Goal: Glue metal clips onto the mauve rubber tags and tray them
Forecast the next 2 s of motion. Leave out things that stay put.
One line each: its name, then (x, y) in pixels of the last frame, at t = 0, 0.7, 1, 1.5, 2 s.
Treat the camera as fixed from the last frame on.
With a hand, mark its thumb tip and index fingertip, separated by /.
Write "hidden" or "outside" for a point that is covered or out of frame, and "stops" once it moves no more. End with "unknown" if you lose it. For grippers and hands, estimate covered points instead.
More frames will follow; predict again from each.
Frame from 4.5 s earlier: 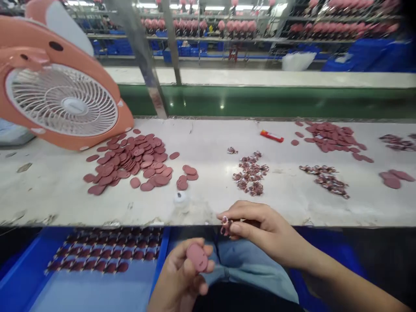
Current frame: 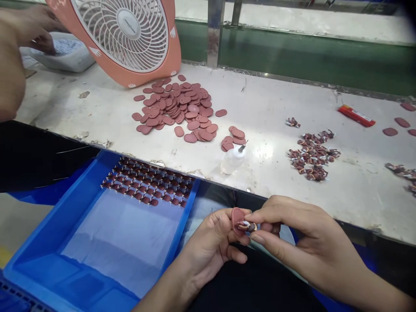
mauve oval rubber tag: (238, 221) (192, 204) (160, 207) stops
small brown and silver clip: (248, 226) (181, 212) (151, 211) (154, 209) hidden
left hand: (227, 213)/(249, 216) (187, 208)/(187, 207) (158, 207)/(155, 208) (161, 206)/(156, 206) (157, 195)/(153, 191)
right hand: (255, 227)/(246, 224) (216, 235)/(208, 230) (230, 238)/(223, 237) (233, 232)/(227, 231) (245, 202)/(248, 187)

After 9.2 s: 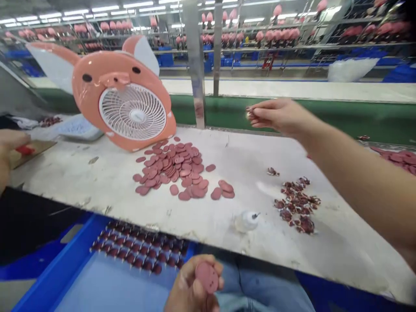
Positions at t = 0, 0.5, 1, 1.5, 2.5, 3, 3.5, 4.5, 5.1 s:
small brown and silver clip: (250, 114) outside outside outside outside outside outside outside outside
right hand: (247, 112)/(244, 114) outside outside outside unknown

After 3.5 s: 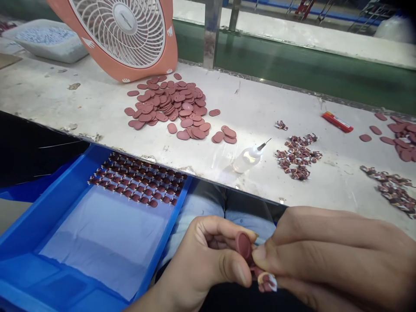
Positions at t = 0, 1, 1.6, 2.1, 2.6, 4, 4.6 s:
mauve oval rubber tag: (244, 248) (223, 237) (212, 230) (191, 192) (154, 205) (143, 191) (143, 191)
small brown and silver clip: (263, 278) (237, 242) (229, 235) (197, 209) (152, 211) hidden hidden
clear glue bottle with needle tip: (247, 159) (247, 159) (247, 159) (247, 159) (247, 159) (262, 168) (282, 165)
left hand: (258, 269)/(252, 244) (220, 235)/(232, 232) (205, 225)/(234, 221) (211, 211)/(202, 211) (157, 209)/(154, 209) (219, 135)/(217, 137) (243, 163)/(240, 177)
right hand: (273, 279)/(249, 273) (253, 256)/(236, 235) (235, 239)/(229, 237) (211, 215)/(204, 205) (220, 230)/(211, 228) (253, 173)/(255, 161) (255, 174)/(264, 170)

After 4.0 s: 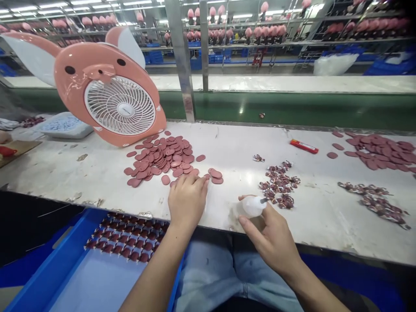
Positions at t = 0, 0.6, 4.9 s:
clear glue bottle with needle tip: (249, 209) (261, 208) (225, 200)
left hand: (208, 181)/(207, 182) (227, 213)/(230, 224) unknown
right hand: (242, 215)/(242, 202) (240, 222)/(249, 213) (231, 211)/(228, 193)

